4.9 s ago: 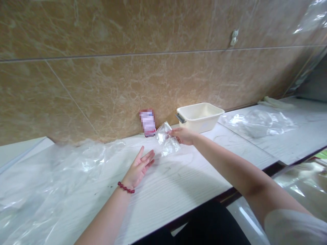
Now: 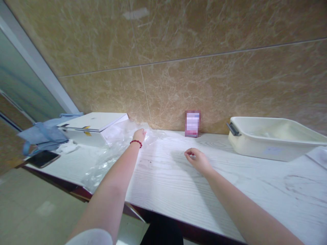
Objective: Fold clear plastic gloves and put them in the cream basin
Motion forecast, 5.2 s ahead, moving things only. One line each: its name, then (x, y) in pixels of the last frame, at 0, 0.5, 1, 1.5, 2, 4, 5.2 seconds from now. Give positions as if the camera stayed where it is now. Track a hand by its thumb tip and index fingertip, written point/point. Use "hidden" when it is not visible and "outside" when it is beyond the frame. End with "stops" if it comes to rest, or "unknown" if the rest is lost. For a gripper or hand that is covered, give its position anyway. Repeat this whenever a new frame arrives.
clear plastic glove: (139, 136) (132, 128) (134, 131) (135, 125) (163, 151) (196, 148) (198, 182)
left hand: (146, 132)/(145, 133) (128, 111)/(128, 115) (130, 117)/(131, 114) (140, 107)/(140, 107) (153, 132)/(156, 131) (193, 137)/(195, 135) (182, 201)/(188, 180)
right hand: (187, 154)/(186, 155) (187, 155)/(185, 155) (187, 155)/(185, 155) (187, 154)/(185, 154) (165, 180)/(184, 151) (212, 138)/(205, 134) (229, 187)/(223, 178)

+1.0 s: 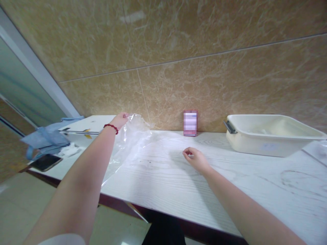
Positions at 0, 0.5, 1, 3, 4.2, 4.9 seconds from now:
clear plastic glove: (133, 133) (133, 127) (160, 151) (192, 147) (195, 179) (198, 163)
left hand: (129, 119)/(129, 116) (137, 109)/(137, 109) (150, 133)/(153, 131) (188, 136)/(191, 135) (180, 198)/(186, 178) (209, 190)/(204, 164)
right hand: (185, 154)/(184, 154) (185, 153)/(183, 153) (162, 178)/(180, 150) (207, 137)/(201, 133) (225, 183)/(220, 175) (216, 160)/(222, 162)

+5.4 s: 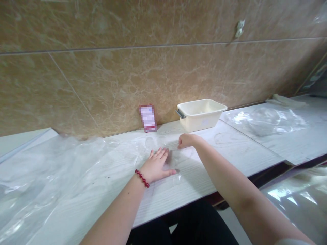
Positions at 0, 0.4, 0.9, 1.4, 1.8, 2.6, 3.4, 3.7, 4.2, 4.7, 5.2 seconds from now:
clear plastic glove: (163, 150) (163, 149) (162, 153) (162, 153) (162, 156) (149, 159) (147, 163) (148, 163) (148, 161) (148, 161) (149, 164)
left hand: (174, 172)/(170, 152) (175, 171)/(172, 155) (163, 149)/(163, 146) (162, 154)/(160, 148) (159, 157)/(159, 152) (129, 154)/(123, 152) (139, 145)/(137, 143) (140, 145)/(140, 145) (138, 160)/(138, 153) (140, 163)/(139, 155) (140, 163)/(140, 155)
right hand: (179, 149)/(181, 149) (177, 145)/(175, 143) (169, 151)/(167, 144) (171, 152)/(169, 151) (175, 160)/(168, 154) (170, 150)/(166, 145) (145, 154)/(144, 147) (153, 149)/(149, 147) (155, 154)/(149, 156) (156, 153)/(150, 155) (147, 161)/(141, 158)

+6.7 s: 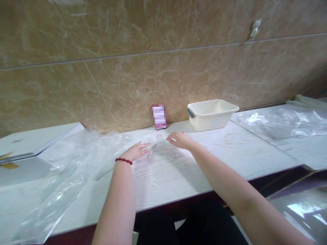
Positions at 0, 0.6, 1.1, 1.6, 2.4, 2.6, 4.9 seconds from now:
clear plastic glove: (161, 154) (165, 156) (167, 170) (169, 194) (165, 165) (164, 160) (169, 159)
left hand: (149, 151)/(149, 144) (153, 145)/(155, 140) (157, 196)/(163, 190) (152, 212)/(157, 204) (154, 162)/(153, 163) (154, 159)/(152, 161) (155, 163)/(156, 155)
right hand: (170, 140)/(167, 140) (183, 176)/(182, 175) (191, 213)/(182, 197) (187, 205)/(175, 196) (180, 161)/(181, 160) (179, 159)/(180, 158) (184, 148)/(181, 145)

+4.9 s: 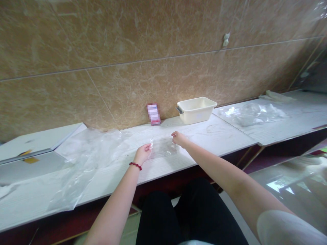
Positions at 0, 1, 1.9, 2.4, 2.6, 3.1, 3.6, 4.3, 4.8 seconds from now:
clear plastic glove: (163, 148) (163, 147) (165, 147) (166, 148) (166, 147) (165, 146) (166, 142) (157, 138) (158, 136)
left hand: (152, 151)/(152, 145) (164, 145)/(163, 140) (155, 149)/(152, 141) (167, 157)/(163, 147) (169, 157)/(165, 147) (172, 156)/(167, 145) (165, 143)/(167, 146) (150, 134)/(153, 131) (153, 135)/(155, 131)
right hand: (175, 138)/(172, 136) (162, 149)/(160, 141) (179, 150)/(177, 147) (176, 154)/(178, 154) (176, 155)/(178, 154) (175, 148)/(174, 147) (172, 138)/(171, 138) (164, 134)/(162, 135) (165, 131)/(162, 130)

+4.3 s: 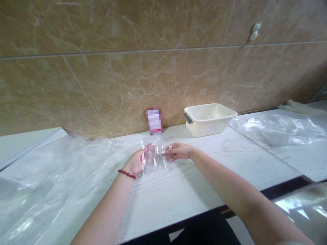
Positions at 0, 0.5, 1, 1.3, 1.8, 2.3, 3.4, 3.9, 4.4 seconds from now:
clear plastic glove: (156, 157) (159, 154) (161, 155) (162, 155) (161, 151) (161, 151) (165, 150) (169, 150) (166, 150)
left hand: (148, 149)/(152, 145) (152, 152)/(155, 146) (143, 145)/(150, 140) (151, 150)/(157, 150) (153, 152)/(155, 147) (150, 148)/(154, 145) (158, 153)/(153, 143) (164, 159)/(165, 151) (162, 159)/(161, 148)
right hand: (167, 152)/(164, 152) (168, 147)/(164, 145) (172, 149)/(171, 148) (171, 147)/(172, 147) (173, 136)/(168, 139) (165, 147)/(168, 146) (168, 145)/(166, 140) (175, 135)/(171, 133) (169, 144)/(168, 143)

